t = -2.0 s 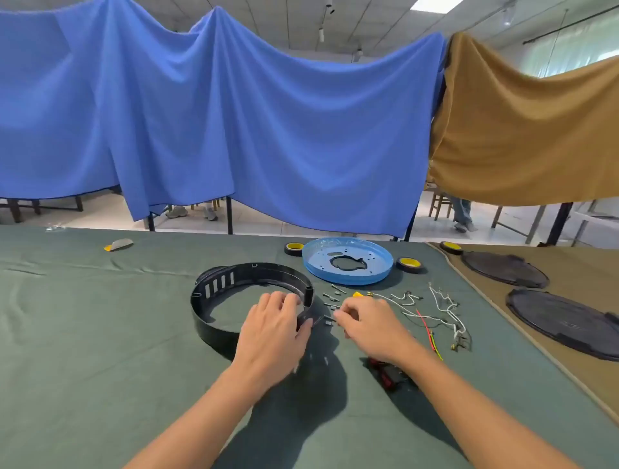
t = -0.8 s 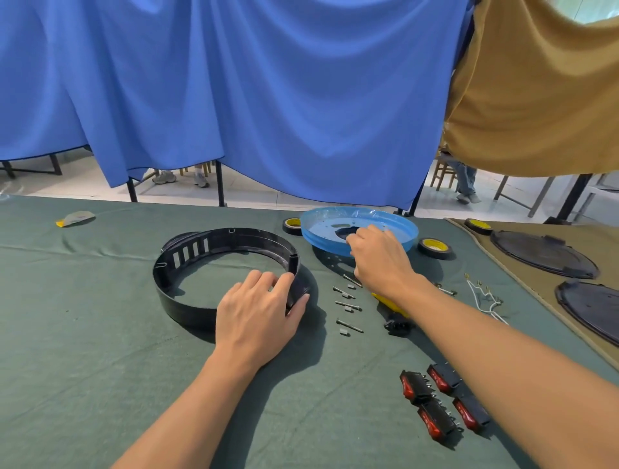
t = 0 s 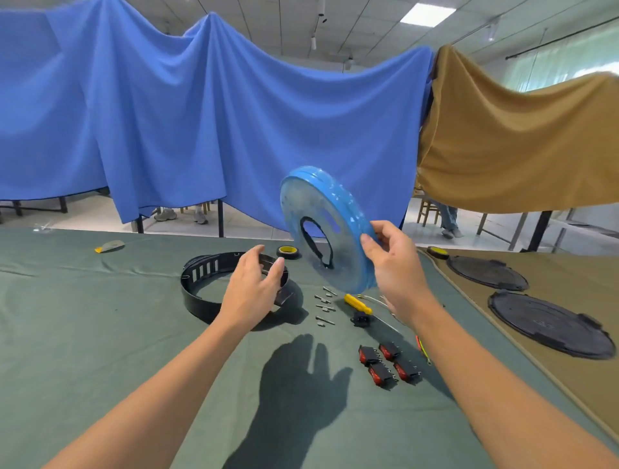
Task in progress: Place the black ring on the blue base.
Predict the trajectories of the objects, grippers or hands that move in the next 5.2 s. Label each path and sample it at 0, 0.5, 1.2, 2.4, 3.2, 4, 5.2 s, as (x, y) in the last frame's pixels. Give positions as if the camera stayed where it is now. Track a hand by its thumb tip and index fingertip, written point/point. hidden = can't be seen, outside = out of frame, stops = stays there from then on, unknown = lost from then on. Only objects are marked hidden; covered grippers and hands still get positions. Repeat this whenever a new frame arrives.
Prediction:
blue round base: (327, 230) (313, 276) (289, 385) (268, 395) (251, 334) stops
black plastic ring: (232, 285) (232, 285) (232, 285) (232, 285) (234, 275) (307, 230) (277, 329)
left hand: (279, 257)/(262, 244) (236, 241)/(253, 243) (214, 336)/(215, 342) (206, 297)/(205, 314) (257, 285)/(249, 282) (261, 240)/(232, 214) (195, 300)/(210, 309)
right hand: (362, 233)/(352, 232) (394, 266)/(377, 251) (344, 356)/(355, 362) (297, 321)/(305, 303) (281, 283)/(281, 278) (355, 241)/(357, 232) (341, 320)/(347, 328)

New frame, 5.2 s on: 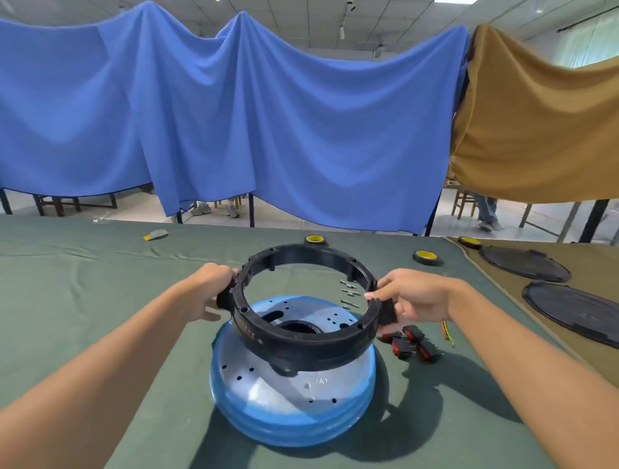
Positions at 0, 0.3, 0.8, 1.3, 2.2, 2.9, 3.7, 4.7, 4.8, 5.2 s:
black plastic ring: (304, 306) (296, 317) (279, 301) (284, 295) (288, 298) (286, 295) (290, 300) (289, 298) (289, 299) (282, 300)
left hand: (231, 279)/(244, 288) (218, 318)/(224, 321) (211, 277)/(211, 284) (230, 274)/(232, 276) (242, 257)/(241, 274) (231, 243)/(256, 264) (232, 241)/(252, 256) (249, 245)/(263, 255) (250, 248)/(263, 256) (241, 243)/(241, 252)
right hand: (365, 300)/(370, 308) (367, 320)/(364, 331) (334, 292)/(336, 298) (331, 285)/(331, 297) (334, 296)/(337, 307) (323, 284)/(339, 307) (327, 255)/(321, 248) (336, 262)/(327, 259) (336, 263)/(328, 258) (319, 258)/(315, 256)

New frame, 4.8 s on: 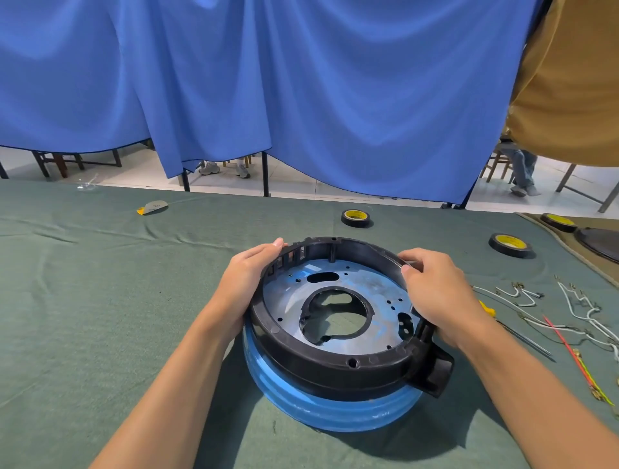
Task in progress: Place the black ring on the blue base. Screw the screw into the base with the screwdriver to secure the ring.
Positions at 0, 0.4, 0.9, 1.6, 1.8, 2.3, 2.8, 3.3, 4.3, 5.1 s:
blue round base: (335, 335) (335, 335) (335, 335) (335, 335) (335, 335) (335, 335) (309, 323) (295, 320) (294, 316) (286, 316)
black plastic ring: (339, 316) (327, 316) (317, 312) (309, 305) (309, 306) (309, 308) (306, 303) (295, 307) (297, 304) (287, 302)
small metal screw: hidden hidden hidden (429, 328) (429, 328) (429, 328) (429, 328) (429, 328) (429, 328) (422, 310)
left hand: (282, 241)/(300, 252) (267, 232)/(266, 242) (263, 229)/(258, 250) (254, 245)/(264, 263) (256, 246)/(265, 260) (256, 244)/(265, 257) (239, 233)/(221, 269) (238, 222)/(224, 260) (243, 241)/(250, 247) (392, 279)/(353, 297)
right hand: (408, 263)/(393, 254) (383, 256)/(373, 251) (382, 246)/(387, 278) (368, 254)/(366, 265) (368, 253)/(367, 262) (381, 254)/(405, 276) (382, 240)/(389, 252) (356, 232)/(357, 272) (372, 242)/(358, 231) (424, 317)/(408, 319)

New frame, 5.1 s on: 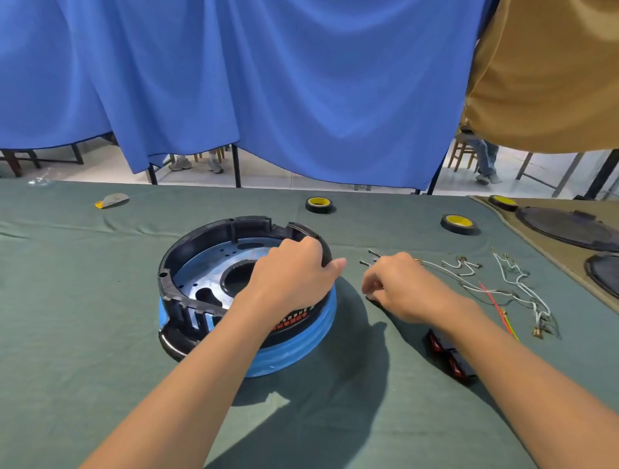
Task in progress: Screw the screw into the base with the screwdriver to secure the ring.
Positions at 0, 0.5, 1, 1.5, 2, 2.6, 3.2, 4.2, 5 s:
blue round base: (242, 293) (243, 294) (243, 294) (244, 293) (243, 294) (244, 292) (244, 293) (257, 295) (247, 297)
small metal screw: (370, 282) (364, 271) (317, 233) (318, 233) (313, 235) hidden hidden hidden hidden
left hand: (342, 254)/(307, 273) (342, 255)/(312, 263) (343, 255)/(321, 262) (344, 255)/(323, 259) (343, 254)/(320, 261) (342, 257)/(316, 261) (338, 263)/(307, 265) (325, 306)/(335, 244) (330, 308)/(321, 254)
right hand: (374, 289)/(361, 293) (367, 272)/(363, 274) (321, 230)/(316, 230) (323, 228)/(319, 231) (310, 230)/(311, 231) (320, 242)/(320, 238) (314, 243)/(321, 254) (326, 257)/(338, 264) (341, 257)/(338, 270)

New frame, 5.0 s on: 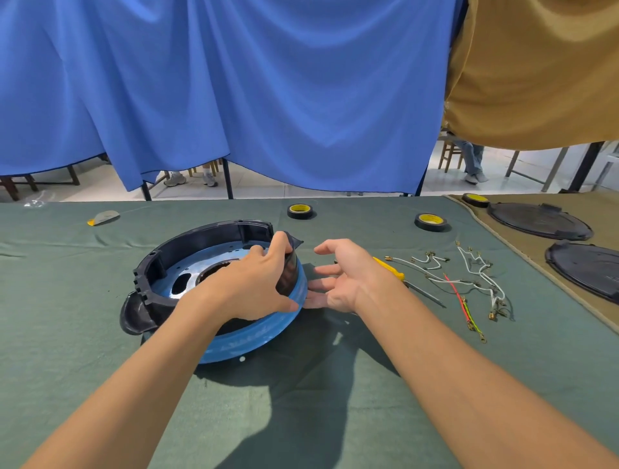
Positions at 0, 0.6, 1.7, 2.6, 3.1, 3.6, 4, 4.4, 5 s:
blue round base: (224, 298) (223, 294) (277, 247) (257, 273) (267, 277) (266, 278) (275, 280) (280, 281) (274, 282)
black plastic ring: (215, 278) (212, 274) (228, 241) (241, 355) (254, 350) (250, 350) (262, 354) (266, 352) (257, 352)
small metal screw: hidden hidden (337, 239) (229, 198) (230, 214) (235, 217) (234, 220) (234, 228) hidden
left hand: (300, 303)/(290, 255) (298, 306)/(284, 251) (282, 169)/(271, 149) (182, 200)/(228, 221) (211, 231)/(227, 239) (214, 234)/(233, 241) (209, 233)/(230, 239) (213, 237)/(239, 244) (210, 237)/(231, 248)
right hand: (310, 258)/(310, 269) (341, 242)/(336, 246) (345, 232)/(334, 234) (235, 190)/(231, 190) (238, 207)/(231, 205) (242, 206)/(231, 206) (237, 207)/(229, 206) (238, 221)/(234, 229) (228, 231)/(238, 236)

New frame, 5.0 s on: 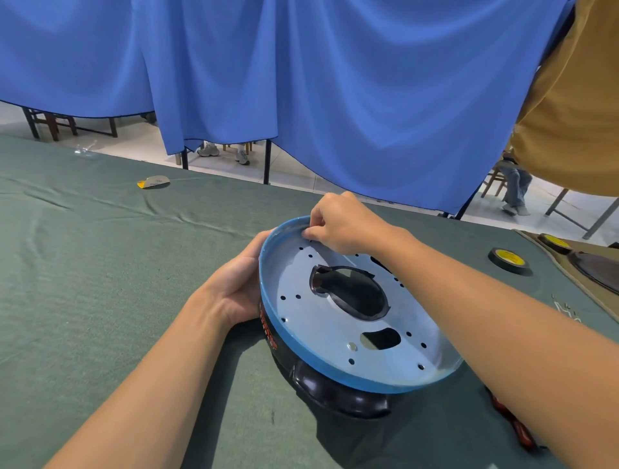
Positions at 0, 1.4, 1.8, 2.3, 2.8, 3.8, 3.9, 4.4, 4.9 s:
blue round base: (355, 306) (351, 309) (353, 311) (349, 313) stops
black plastic ring: (327, 387) (329, 391) (328, 394) (329, 403) stops
left hand: (292, 237)/(307, 253) (291, 252)/(302, 264) (298, 256)/(305, 266) (283, 225)/(306, 258) (285, 229)/(300, 260) stops
right hand: (301, 230)/(313, 238) (300, 239)/(297, 239) (297, 235)/(310, 248) (308, 236)/(295, 239) (296, 242)/(300, 249) (297, 249)/(293, 242) (299, 247)/(293, 242) (296, 246)/(294, 244) (288, 242)/(300, 247)

